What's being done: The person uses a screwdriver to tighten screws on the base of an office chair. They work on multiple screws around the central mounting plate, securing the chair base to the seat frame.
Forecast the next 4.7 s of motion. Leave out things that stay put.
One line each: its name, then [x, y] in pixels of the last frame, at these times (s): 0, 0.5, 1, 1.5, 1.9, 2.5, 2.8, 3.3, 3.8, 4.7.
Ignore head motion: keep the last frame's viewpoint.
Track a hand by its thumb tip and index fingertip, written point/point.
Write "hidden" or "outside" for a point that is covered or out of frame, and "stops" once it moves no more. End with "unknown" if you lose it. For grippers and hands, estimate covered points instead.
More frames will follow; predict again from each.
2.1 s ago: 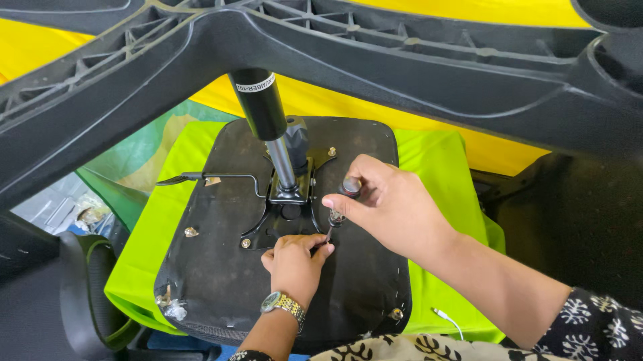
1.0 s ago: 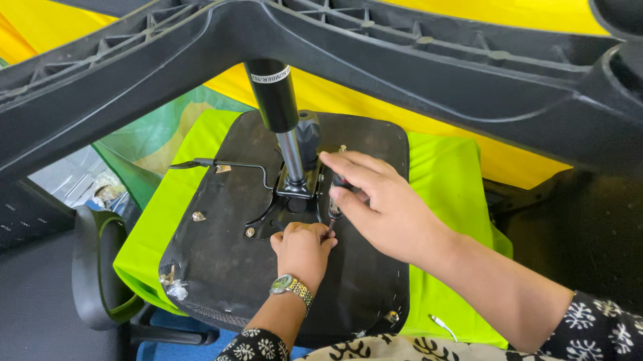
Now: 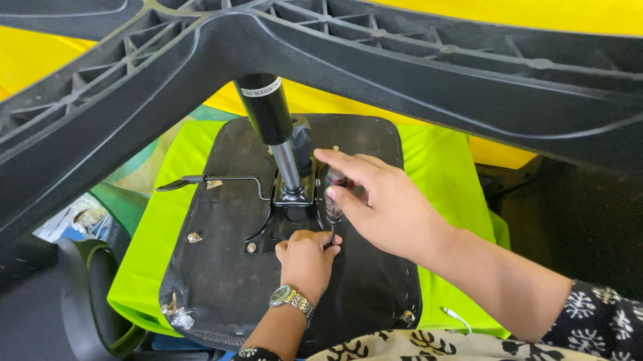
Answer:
screwdriver with dark translucent handle: [334, 206] [335, 213] [337, 214] [338, 213] [338, 215] [339, 218] [338, 217] [342, 214] [342, 216] [341, 221]
right hand: [336, 197]/[322, 157] [323, 203]/[321, 178] [320, 195]/[328, 174] [334, 200]/[332, 177] [335, 204]/[338, 194] [333, 210]/[333, 183] [337, 208]/[329, 172] [350, 207]/[329, 166] [341, 207]/[338, 158] [331, 218]/[332, 186]

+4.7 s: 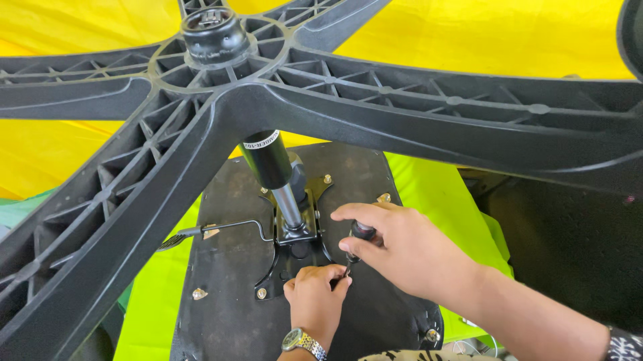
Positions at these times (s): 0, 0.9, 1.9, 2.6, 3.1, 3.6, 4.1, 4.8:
right hand: [345, 247]/[339, 215] [354, 250]/[338, 190] [350, 232]/[336, 190] [350, 234]/[327, 198] [344, 237]/[326, 209] [345, 236]/[332, 212] [347, 242]/[337, 217] [346, 243]/[331, 214]

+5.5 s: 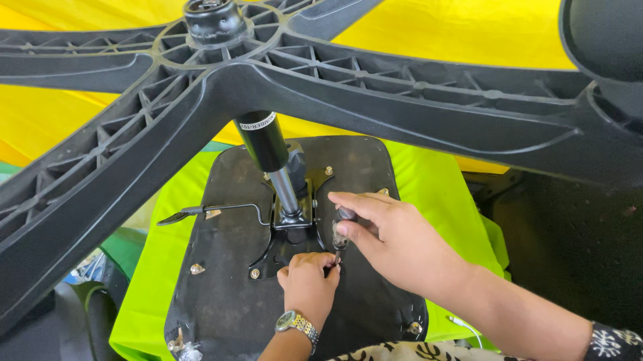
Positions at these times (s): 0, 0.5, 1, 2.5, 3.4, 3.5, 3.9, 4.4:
right hand: [341, 230]/[333, 197] [348, 219]/[331, 187] [348, 225]/[333, 201] [334, 230]/[323, 199] [335, 231]/[326, 206] [333, 228]/[327, 205] [336, 224]/[328, 209] [337, 232]/[330, 200]

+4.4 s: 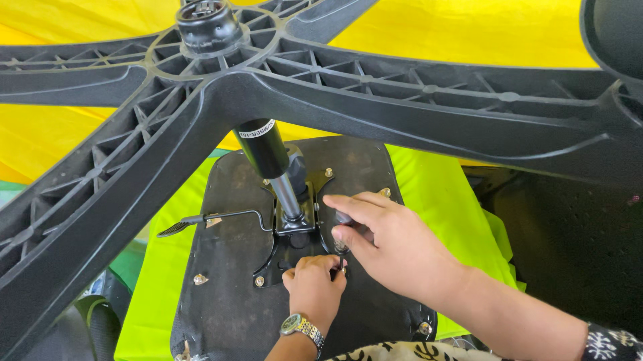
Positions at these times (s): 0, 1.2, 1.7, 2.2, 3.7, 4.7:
right hand: [341, 236]/[331, 204] [343, 227]/[328, 186] [338, 237]/[327, 209] [334, 235]/[329, 219] [336, 236]/[324, 203] [342, 233]/[342, 210]

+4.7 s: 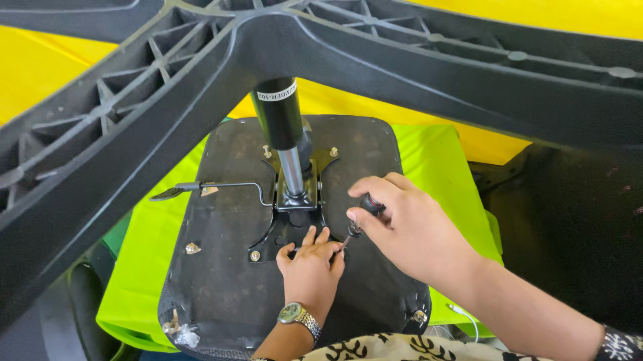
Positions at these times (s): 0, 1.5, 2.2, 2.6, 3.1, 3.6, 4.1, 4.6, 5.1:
right hand: [353, 217]/[352, 193] [337, 215]/[355, 213] [339, 216]/[349, 213] [335, 216]/[360, 213] [344, 215]/[353, 219] [336, 217]/[377, 225] [342, 215]/[344, 203] [356, 225]/[359, 215] [348, 213]/[354, 202]

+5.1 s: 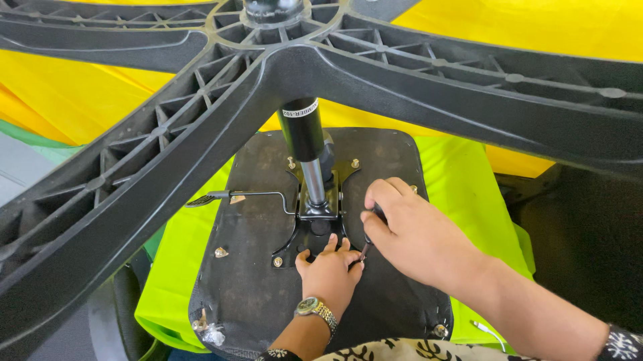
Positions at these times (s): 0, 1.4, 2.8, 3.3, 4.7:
right hand: [365, 216]/[372, 205] [361, 217]/[361, 202] [361, 216]/[350, 185] [364, 213]/[349, 180] [360, 216]/[354, 181]

